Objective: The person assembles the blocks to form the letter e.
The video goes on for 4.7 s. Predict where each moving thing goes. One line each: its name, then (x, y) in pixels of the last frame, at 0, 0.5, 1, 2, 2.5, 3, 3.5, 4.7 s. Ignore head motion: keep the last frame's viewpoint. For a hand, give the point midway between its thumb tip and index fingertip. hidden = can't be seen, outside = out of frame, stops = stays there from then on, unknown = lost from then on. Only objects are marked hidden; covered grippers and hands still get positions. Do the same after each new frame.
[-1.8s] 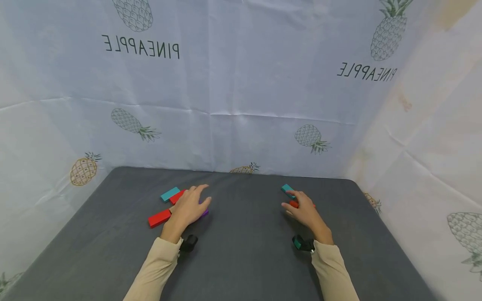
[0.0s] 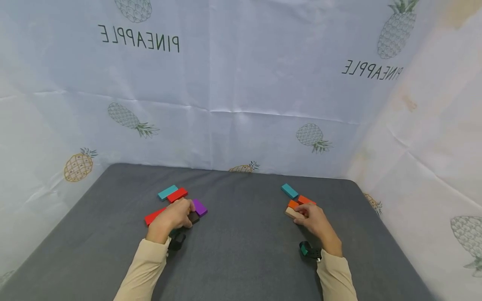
dark brown block: (194, 217) (195, 220) (201, 215) (221, 210) (226, 213) (233, 211) (236, 210) (237, 212)
pale wooden block: (294, 213) (294, 214) (291, 209) (270, 211) (265, 211) (259, 212) (255, 211) (253, 211)
left hand: (189, 222) (191, 224) (201, 219) (223, 214) (228, 215) (234, 213) stops
right hand: (296, 219) (296, 219) (292, 213) (270, 214) (264, 215) (259, 215) (254, 214) (254, 214)

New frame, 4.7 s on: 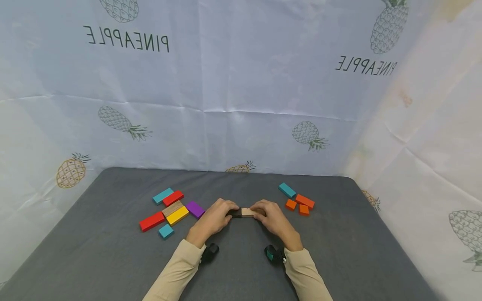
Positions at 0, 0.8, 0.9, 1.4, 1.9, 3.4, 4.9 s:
long teal block: (287, 190) (287, 190) (287, 190) (287, 190) (287, 190) (286, 190) (269, 194)
left hand: (235, 215) (241, 216) (241, 216) (241, 218) (242, 219) stops
right hand: (251, 215) (255, 211) (256, 210) (258, 214) (263, 209) (285, 193) (269, 199)

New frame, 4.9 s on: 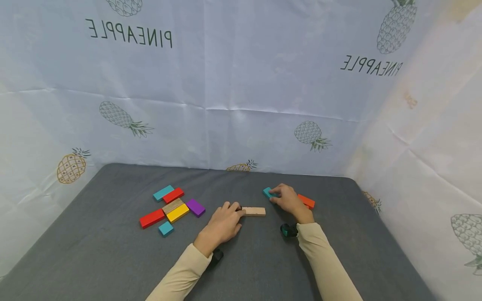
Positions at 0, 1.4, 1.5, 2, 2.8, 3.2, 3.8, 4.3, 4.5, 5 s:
long teal block: (270, 193) (260, 198) stops
right hand: (270, 198) (262, 201) (262, 201) (260, 202) (268, 199) (279, 197) (295, 199) stops

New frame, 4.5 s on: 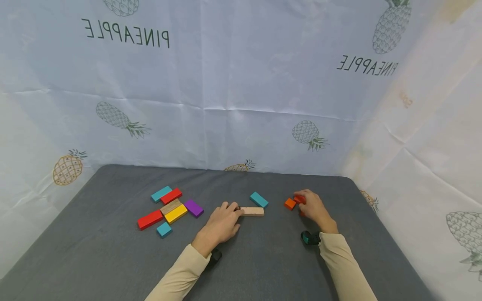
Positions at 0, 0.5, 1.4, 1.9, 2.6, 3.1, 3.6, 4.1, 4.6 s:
long orange block: (300, 199) (297, 197) (276, 190) (266, 190) (253, 188) (245, 189) stops
right hand: (299, 202) (297, 199) (275, 192) (263, 191) (250, 191) (242, 191) (239, 193) (243, 194) (244, 194)

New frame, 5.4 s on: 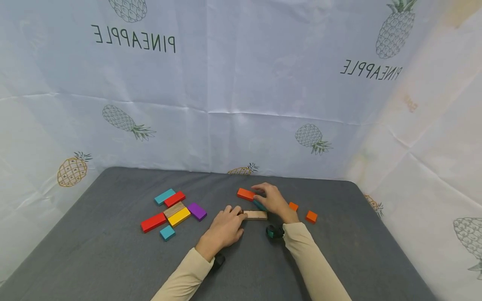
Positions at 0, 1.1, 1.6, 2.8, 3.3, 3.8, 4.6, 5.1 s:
left hand: (245, 226) (246, 226) (245, 227) (230, 216) (219, 215) (207, 218) (198, 216) (204, 212)
right hand: (253, 194) (261, 205) (261, 210) stops

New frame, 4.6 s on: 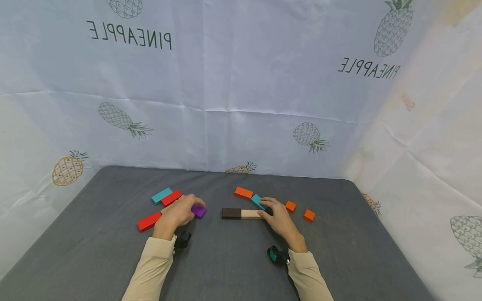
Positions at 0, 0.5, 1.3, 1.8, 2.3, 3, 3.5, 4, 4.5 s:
purple block: (198, 211) (201, 208) (208, 206) (210, 204) (214, 200) (221, 196) (225, 193) stops
left hand: (195, 214) (201, 211) (206, 210) (208, 207) (213, 204) (219, 199) (223, 197) stops

